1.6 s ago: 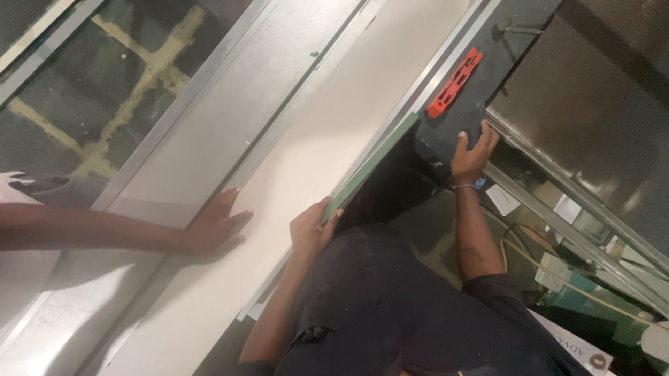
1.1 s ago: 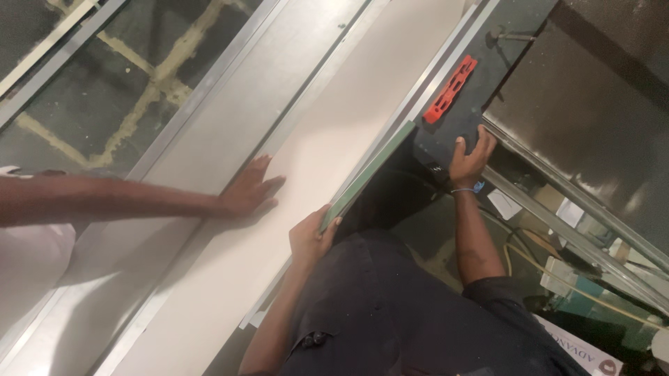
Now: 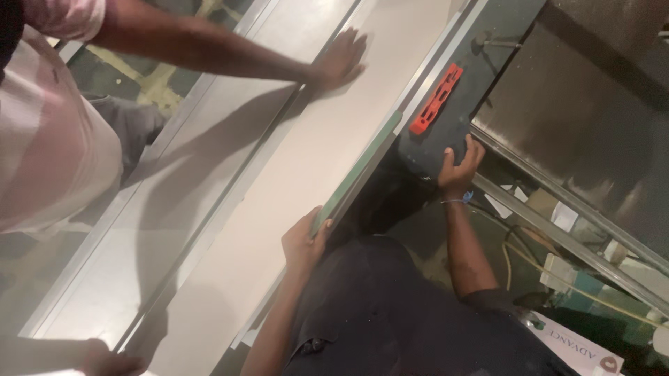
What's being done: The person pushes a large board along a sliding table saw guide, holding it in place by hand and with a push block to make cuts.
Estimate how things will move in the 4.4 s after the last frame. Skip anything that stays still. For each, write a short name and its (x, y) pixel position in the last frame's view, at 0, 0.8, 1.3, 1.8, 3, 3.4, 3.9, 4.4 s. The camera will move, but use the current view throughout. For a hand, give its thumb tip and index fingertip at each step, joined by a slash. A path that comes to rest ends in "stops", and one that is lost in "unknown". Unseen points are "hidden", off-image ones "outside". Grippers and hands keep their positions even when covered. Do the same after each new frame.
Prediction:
green wooden push stick: (358, 172) (344, 157) (330, 141) (376, 89) (415, 65) (368, 145) (345, 171) (343, 179)
left hand: (330, 220)/(319, 207) (319, 212)/(307, 201) (310, 197)/(297, 184) (357, 133)/(345, 122) (386, 120)/(374, 105) (340, 202)/(332, 186) (320, 226)/(309, 210) (319, 224)/(310, 207)
right hand: (450, 151)/(469, 135) (448, 154)/(466, 137) (445, 155)/(462, 136) (441, 154)/(458, 135) (445, 156)/(463, 139) (441, 156)/(460, 139) (435, 151)/(450, 135) (432, 160)/(447, 147)

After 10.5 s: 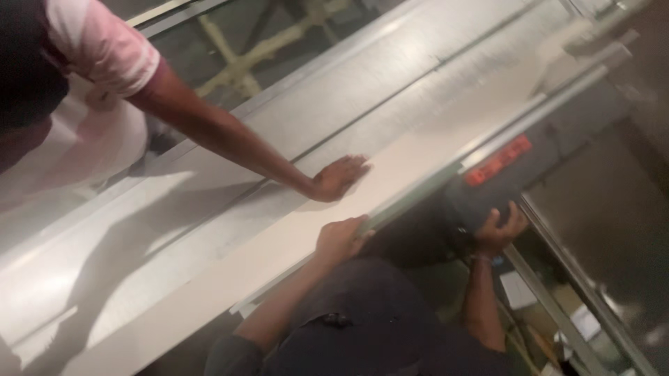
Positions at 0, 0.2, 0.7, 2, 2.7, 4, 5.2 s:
green wooden push stick: (412, 198) (409, 198) (410, 197) (409, 195) (394, 163) (514, 57) (445, 129)
left hand: (372, 235)/(366, 218) (373, 234)/(366, 217) (373, 234)/(366, 218) (368, 236)/(363, 219) (357, 205)/(351, 191) (490, 88)/(474, 85) (405, 170)/(400, 156)
right hand: (495, 211)/(512, 203) (495, 209)/(511, 199) (494, 208)/(511, 197) (497, 210)/(513, 196) (497, 211)/(513, 198) (485, 203)/(503, 191) (477, 198)/(496, 187)

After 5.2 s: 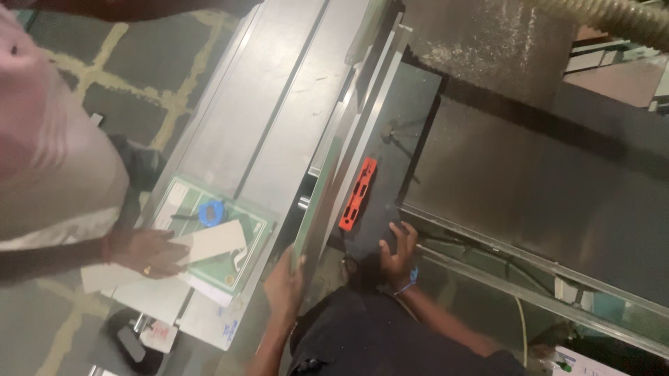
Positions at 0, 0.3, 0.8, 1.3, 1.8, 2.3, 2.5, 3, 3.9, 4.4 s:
green wooden push stick: (319, 198) (304, 238) (290, 261) (296, 264) (295, 263) (293, 260) (292, 261) (293, 261) (292, 259) (304, 258)
left hand: (302, 259)/(292, 245) (289, 297)/(278, 282) (274, 325)/(261, 311) (280, 321)/(267, 308) (280, 319)/(267, 306) (279, 317)/(266, 305) (278, 319)/(266, 306) (279, 318)/(268, 306) (282, 321)/(268, 309) (288, 319)/(273, 303)
right hand: (382, 242)/(393, 225) (385, 239)/(396, 222) (386, 236)/(395, 219) (389, 233)/(398, 217) (389, 231)/(399, 215) (389, 230)/(399, 214) (389, 230)/(398, 214) (391, 229)/(400, 213) (388, 227)/(396, 209) (387, 221)/(395, 204)

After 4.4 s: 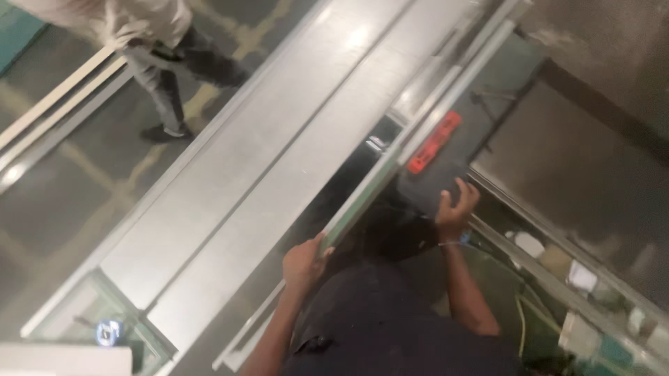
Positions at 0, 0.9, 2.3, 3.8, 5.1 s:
green wooden push stick: (362, 202) (362, 213) (364, 211) (366, 211) (374, 211)
left hand: (332, 250)/(322, 232) (337, 252)/(331, 235) (341, 253)/(335, 234) (342, 251)/(335, 234) (346, 252)/(340, 235)
right hand: (448, 194)/(461, 181) (456, 205)/(471, 191) (458, 202)/(474, 188) (462, 202)/(476, 188) unknown

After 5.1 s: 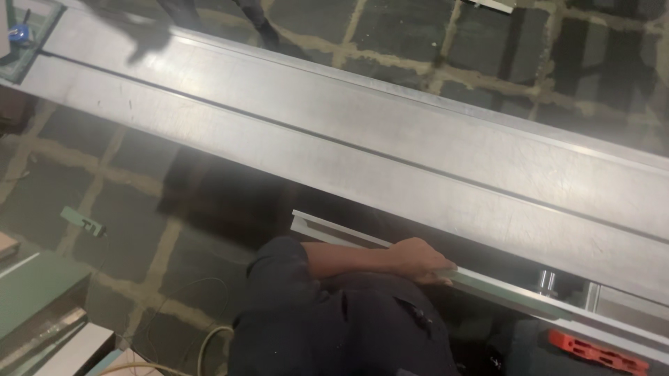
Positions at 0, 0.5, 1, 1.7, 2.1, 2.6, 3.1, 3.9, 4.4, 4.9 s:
green wooden push stick: (507, 295) (503, 284) (511, 295) (505, 271) (508, 284) (531, 327) (529, 288) (520, 281) (516, 286) (517, 298)
left hand: (447, 285)/(454, 269) (447, 280)/(453, 265) (452, 286)/(458, 271) (448, 270)/(453, 252) (455, 283)/(456, 266) (468, 311)/(477, 298) (468, 293)/(465, 280) (468, 282)/(471, 263) (465, 289)/(461, 272) (467, 292)/(474, 273)

